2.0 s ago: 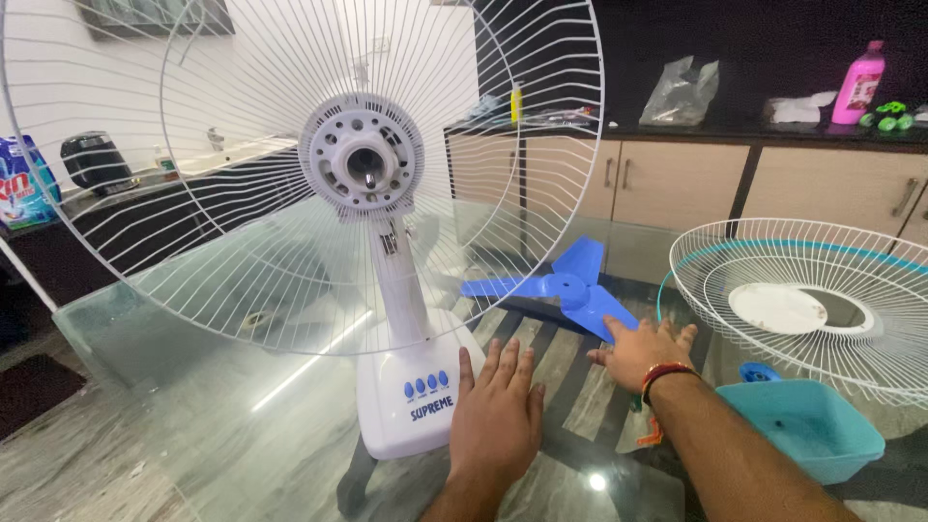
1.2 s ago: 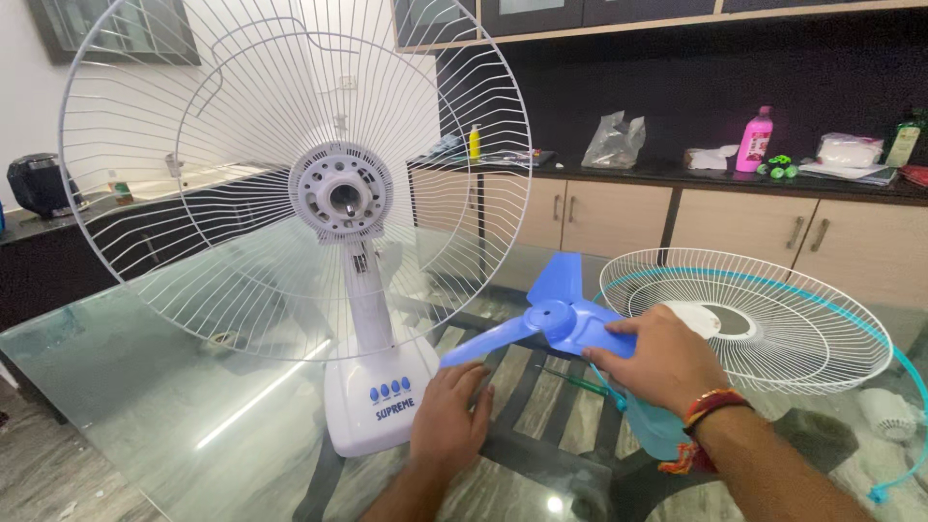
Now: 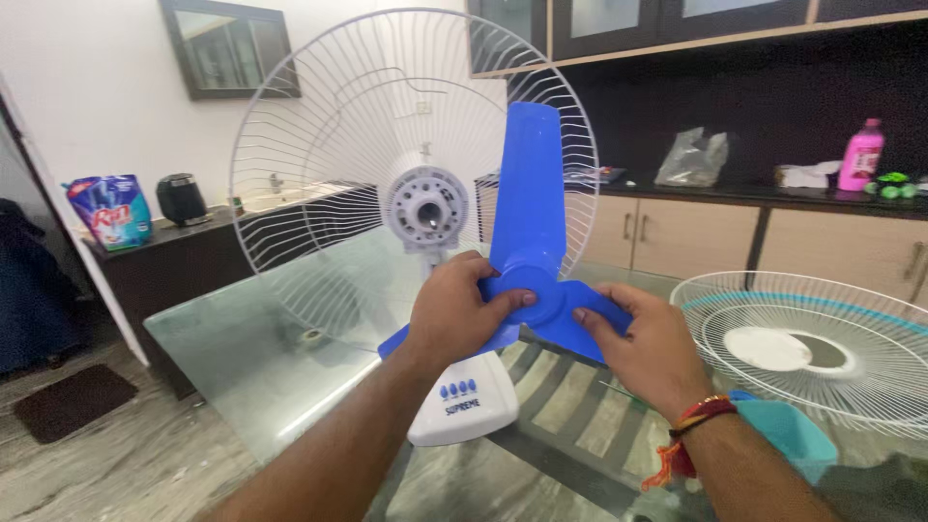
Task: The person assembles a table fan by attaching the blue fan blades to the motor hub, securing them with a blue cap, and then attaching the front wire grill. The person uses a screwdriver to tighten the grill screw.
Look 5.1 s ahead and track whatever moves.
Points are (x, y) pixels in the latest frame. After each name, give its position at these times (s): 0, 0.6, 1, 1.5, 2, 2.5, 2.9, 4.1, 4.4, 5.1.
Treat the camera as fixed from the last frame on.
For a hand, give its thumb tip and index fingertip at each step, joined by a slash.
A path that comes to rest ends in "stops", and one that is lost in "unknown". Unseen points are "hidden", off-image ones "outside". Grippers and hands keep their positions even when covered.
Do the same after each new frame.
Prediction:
blue three-blade fan propeller: (528, 294) (446, 240) (434, 232) (431, 223) (441, 216) (442, 224) (441, 213) (429, 221) stops
left hand: (531, 301)/(497, 288) (425, 245)/(421, 231) (414, 231)/(407, 208) (417, 221)/(413, 206) (439, 232)/(442, 221) (440, 236)/(444, 226) (441, 234)/(442, 224) (444, 258)/(421, 220) (493, 337)/(482, 306) (547, 425)/(546, 392)
right hand: (579, 318)/(584, 302) (497, 248)/(487, 232) (490, 244)/(489, 219) (485, 234)/(490, 218) (461, 274)/(463, 259) (491, 233)/(484, 208) (479, 225)/(471, 169) (514, 264)/(514, 231) (571, 329)/(573, 324) (633, 438)/(644, 399)

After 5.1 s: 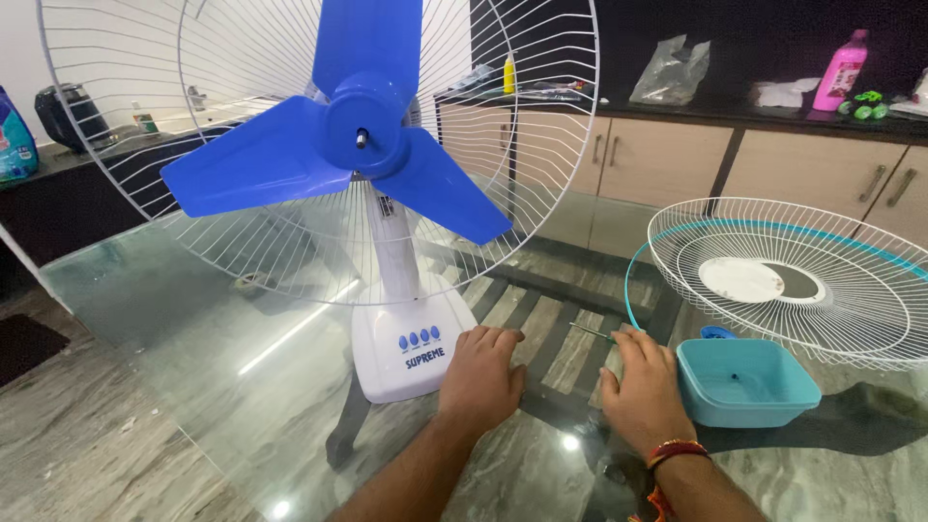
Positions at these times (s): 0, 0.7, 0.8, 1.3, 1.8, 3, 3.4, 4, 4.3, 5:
small blue cap: (716, 334) (716, 334) (716, 334) (716, 334) (716, 334) (716, 334) (716, 334) (707, 330) (668, 318) (518, 262)
teal plastic container: (744, 381) (744, 381) (744, 381) (744, 381) (744, 381) (837, 392) (804, 388) stops
left hand: (520, 369)/(519, 335) (482, 328)/(482, 312) (473, 321)/(475, 308) (538, 381)/(545, 342) (552, 372)/(547, 353) (541, 362)/(539, 358) (540, 361)/(537, 346) (538, 363)/(535, 348) (540, 360)/(540, 354) (459, 274)/(459, 252)
right hand: (606, 375)/(618, 336) (606, 379)/(591, 357) (607, 378)/(587, 361) (594, 376)/(587, 364) (615, 370)/(610, 336) (702, 366)/(705, 328) (615, 337)/(652, 311) (618, 330)/(670, 341) (636, 342)/(660, 322) (521, 292)/(530, 263)

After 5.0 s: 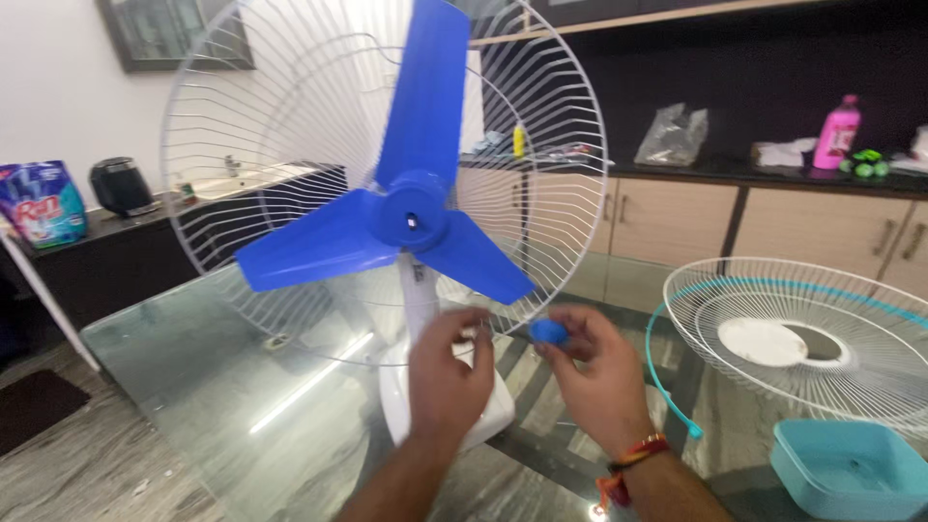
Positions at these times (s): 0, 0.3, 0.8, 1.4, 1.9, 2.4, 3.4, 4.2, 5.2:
blue three-blade fan propeller: (412, 219) (421, 215) (421, 214) (425, 216) (422, 213) (426, 214) (442, 215) (442, 215) (476, 208)
small blue cap: (548, 332) (445, 254) (406, 225) (402, 229) (386, 224) (389, 226) (426, 221) (466, 219) (455, 220)
white table fan body with rear grill: (416, 270) (416, 270) (416, 270) (416, 270) (416, 270) (416, 270) (406, 284) (398, 270) (398, 270)
left hand: (484, 334)/(484, 313) (399, 246)/(399, 214) (413, 259)/(411, 212) (416, 261)/(419, 218) (404, 242)/(411, 211) (380, 240)/(412, 212) (295, 257)/(280, 244) (334, 270)/(231, 237) (466, 231)/(468, 209)
right hand: (544, 351)/(552, 322) (465, 269)/(461, 236) (445, 237)/(437, 210) (446, 240)/(438, 215) (433, 241)/(435, 216) (425, 252)/(438, 219) (470, 236)/(470, 208) (495, 240)/(507, 208) (482, 246)/(495, 212)

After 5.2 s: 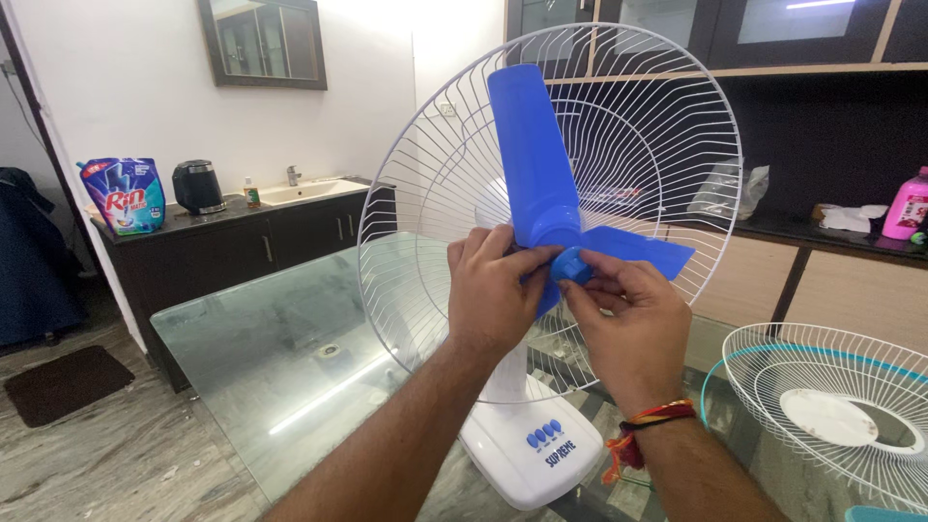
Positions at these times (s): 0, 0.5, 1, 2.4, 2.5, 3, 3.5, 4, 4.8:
left hand: (548, 271)/(553, 249) (546, 263)/(547, 255) (543, 258)/(545, 256) (539, 254)/(533, 257) (540, 255)/(533, 258) (522, 259)/(544, 235) (527, 263)/(545, 242) (536, 262)/(538, 257) (542, 264)/(550, 240)
right hand: (564, 287)/(580, 256) (560, 279)/(574, 250) (557, 270)/(571, 249) (550, 295)/(575, 256) (548, 290)/(566, 259) (549, 280)/(557, 248) (556, 281)/(572, 248) (550, 277)/(573, 261) (549, 282)/(558, 246)

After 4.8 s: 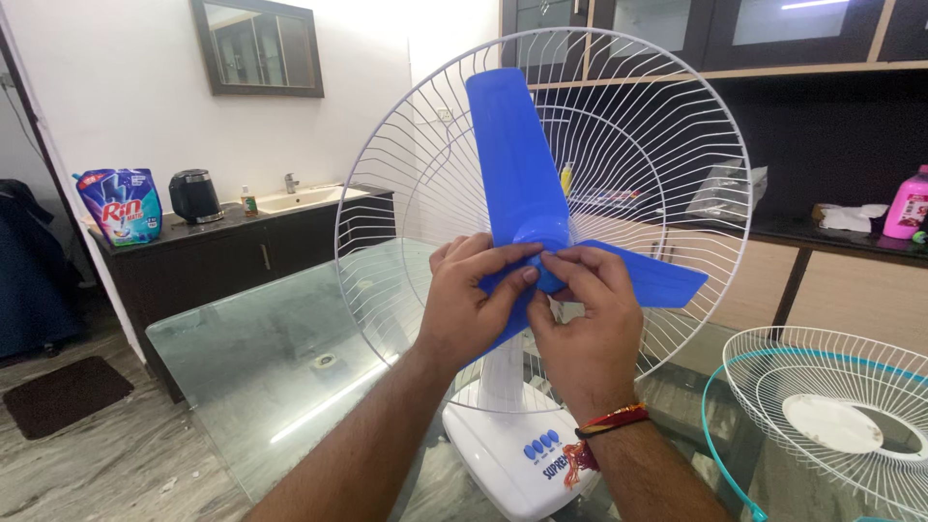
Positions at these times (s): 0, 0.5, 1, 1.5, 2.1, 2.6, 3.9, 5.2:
right hand: (535, 292)/(544, 255) (529, 283)/(553, 266) (528, 283)/(546, 278) (529, 283)/(553, 284) (539, 276)/(556, 279) (534, 282)/(552, 277) (534, 296)/(537, 262) (541, 259)/(549, 287)

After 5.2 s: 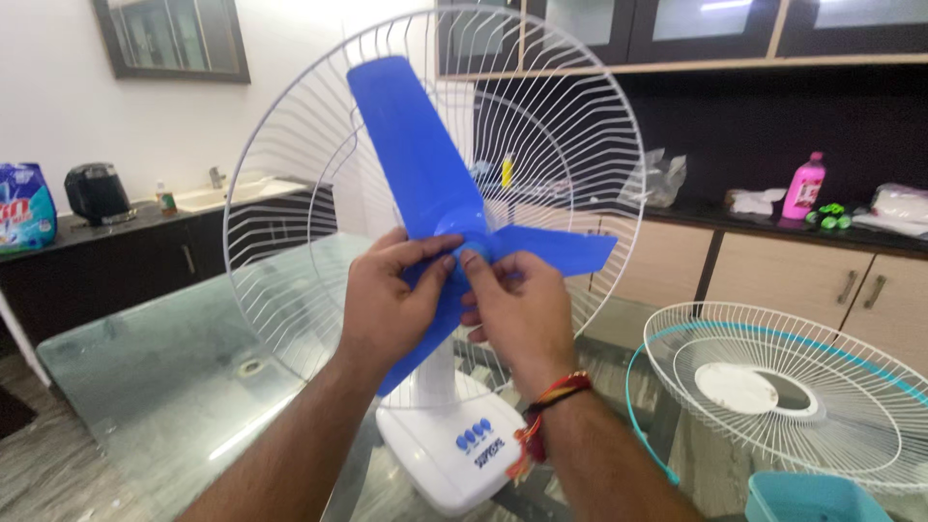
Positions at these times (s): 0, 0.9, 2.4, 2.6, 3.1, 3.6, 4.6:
left hand: (446, 262)/(457, 238) (443, 262)/(459, 242) (436, 266)/(457, 231) (432, 263)/(456, 233) (431, 260)/(455, 231) (431, 252)/(450, 215) (431, 243)/(459, 228)
right hand: (466, 254)/(476, 281) (460, 270)/(477, 287) (455, 280)/(482, 248) (459, 279)/(481, 264) (454, 276)/(476, 268) (458, 272)/(482, 277) (460, 311)/(463, 285)

